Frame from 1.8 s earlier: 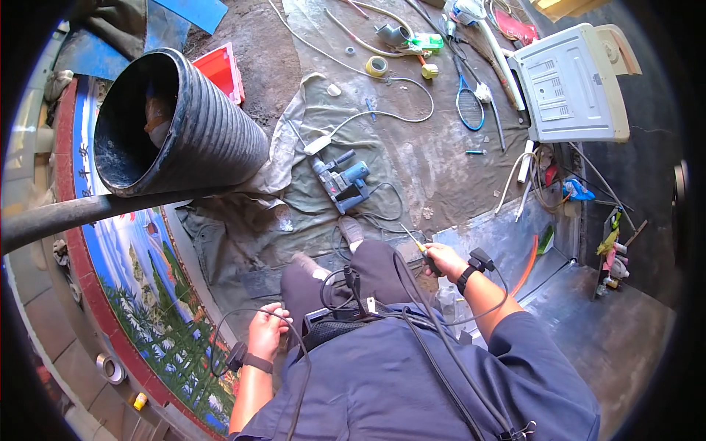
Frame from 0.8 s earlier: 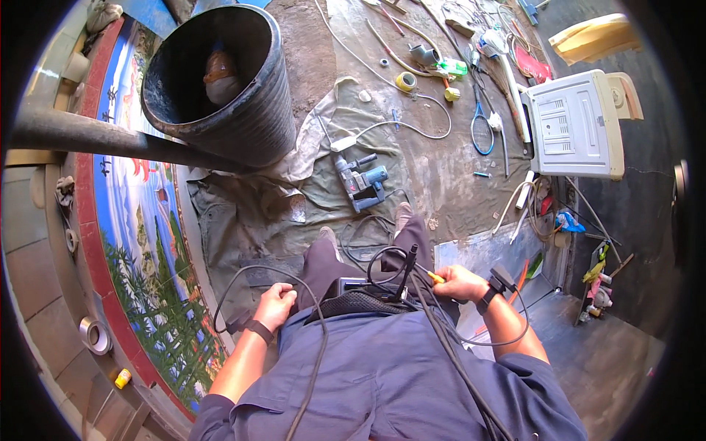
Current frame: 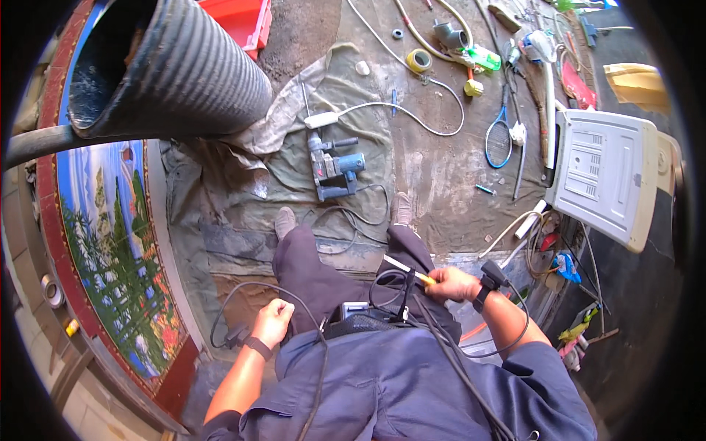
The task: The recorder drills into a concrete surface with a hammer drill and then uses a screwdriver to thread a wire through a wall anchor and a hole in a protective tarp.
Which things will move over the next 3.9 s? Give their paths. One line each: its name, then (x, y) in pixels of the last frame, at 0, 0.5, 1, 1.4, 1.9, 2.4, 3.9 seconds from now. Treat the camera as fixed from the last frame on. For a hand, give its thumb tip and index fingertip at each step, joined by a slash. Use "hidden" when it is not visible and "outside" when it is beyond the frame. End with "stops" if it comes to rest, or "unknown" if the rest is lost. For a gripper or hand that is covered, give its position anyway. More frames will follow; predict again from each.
gray and blue hammer drill: (329, 166) (329, 166) (329, 166) (329, 166) (331, 169) (327, 161) (211, 283)
screwdriver with green and yellow handle: (426, 279) (416, 197) (410, 186) stops
left hand: (291, 309)/(289, 312) (305, 295)/(301, 291) (305, 290)/(299, 286) (303, 294)/(296, 290) (300, 294)/(292, 290) (301, 297)/(293, 292) (277, 271)/(279, 258)
right hand: (427, 293)/(424, 291) (416, 206)/(417, 197) (412, 187)/(416, 173) (351, 197)/(344, 185) (343, 198)/(339, 186) (343, 197)/(341, 179) (239, 303)/(245, 277)

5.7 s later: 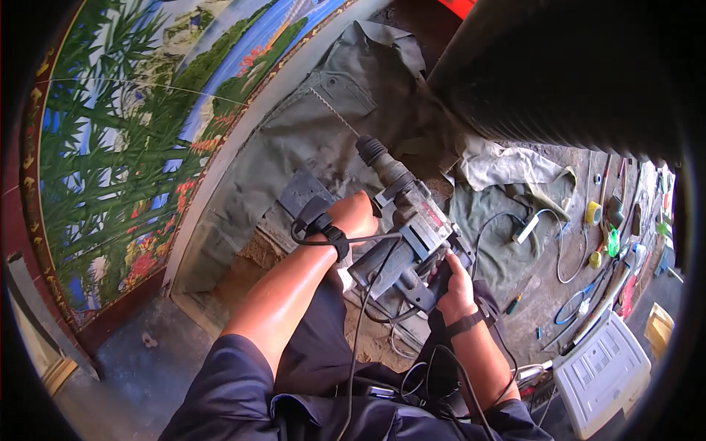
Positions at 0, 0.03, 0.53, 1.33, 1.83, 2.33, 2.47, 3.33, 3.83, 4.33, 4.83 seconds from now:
gray and blue hammer drill: (414, 226) (414, 223) (401, 180) (390, 169) (389, 170) (389, 169) (388, 168) (387, 163) (385, 161) stops
left hand: (369, 219)/(358, 210) (369, 214)/(359, 205) (364, 175)/(356, 174) (354, 164)/(347, 163) (351, 165)/(347, 163) (350, 163)/(345, 162) (350, 163)/(344, 162) (348, 160)/(340, 158) (346, 161)/(336, 155) (340, 164)/(330, 164) (337, 163)/(328, 159)
right hand: (451, 253)/(444, 262) (449, 247)/(443, 257) (427, 201)/(433, 204) (413, 192)/(415, 196) (411, 191)/(413, 196) (413, 190)/(414, 195) (411, 192)/(414, 195) (410, 185)/(410, 190) (408, 182)/(409, 185) (406, 180)/(407, 185) (403, 178)/(403, 182)

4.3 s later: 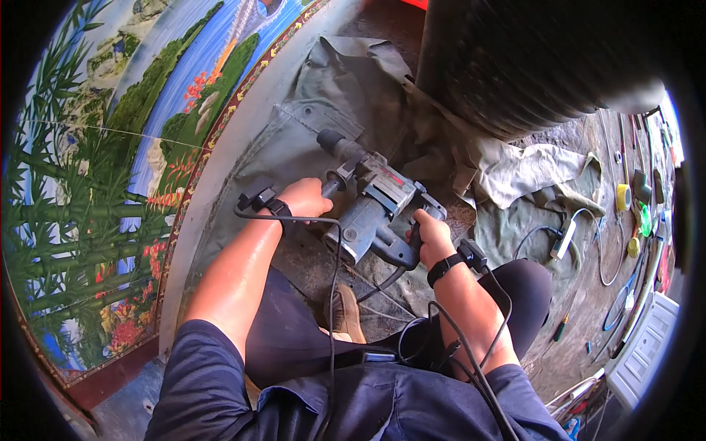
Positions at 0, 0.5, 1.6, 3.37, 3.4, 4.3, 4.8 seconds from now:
gray and blue hammer drill: (382, 194) (379, 193) (374, 191) (374, 188) stops
right hand: (415, 212)/(416, 218) (410, 210)/(412, 215) (400, 207)/(406, 214) (405, 204)/(408, 210) stops

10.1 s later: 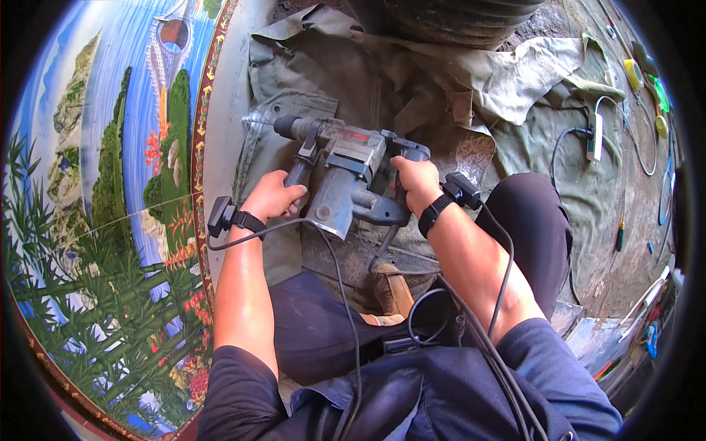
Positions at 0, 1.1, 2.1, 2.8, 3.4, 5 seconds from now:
gray and blue hammer drill: (350, 155) (348, 157) (364, 153) (384, 154) (421, 193) (665, 225)
left hand: (304, 190)/(295, 192) (303, 189)/(293, 192) (316, 187)/(302, 188) (335, 191)/(318, 190) (369, 229)/(350, 228) (665, 205)/(654, 183)
right hand: (395, 158)/(398, 165) (390, 161)/(393, 169) (408, 157)/(411, 161) (428, 157)/(431, 161) (466, 197)/(474, 200) (579, 416)/(571, 414)

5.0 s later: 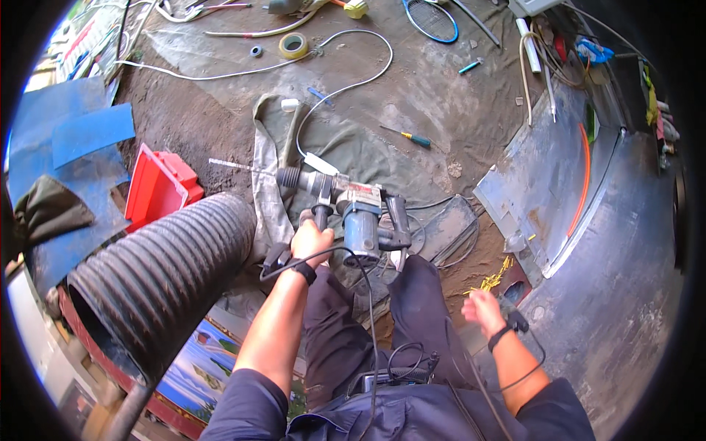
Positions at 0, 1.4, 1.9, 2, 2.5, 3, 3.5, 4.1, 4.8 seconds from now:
gray and blue hammer drill: (357, 204) (353, 160) (353, 160) (353, 160) (353, 160) (353, 160) (353, 160) (353, 160) hidden
screwdriver with green and yellow handle: (409, 137) (409, 137) (409, 137) (409, 137) (409, 137) (409, 137) (433, 165) (531, 279) hidden
left hand: (328, 229)/(315, 233) (307, 164)/(302, 161) (308, 253)/(306, 252) (300, 257)/(297, 255) (295, 268)/(291, 263) (305, 269)/(302, 260) (317, 262)/(314, 254) (413, 186)/(402, 175) (497, 43)/(481, 40)
right hand: (472, 294)/(470, 295) (416, 362)/(414, 366) (428, 359)/(427, 360) (431, 355)/(430, 355) (452, 214)/(455, 207) (416, 157)/(416, 150) (437, 185)/(435, 187) (513, 292)/(511, 287) (521, 249)/(505, 246)

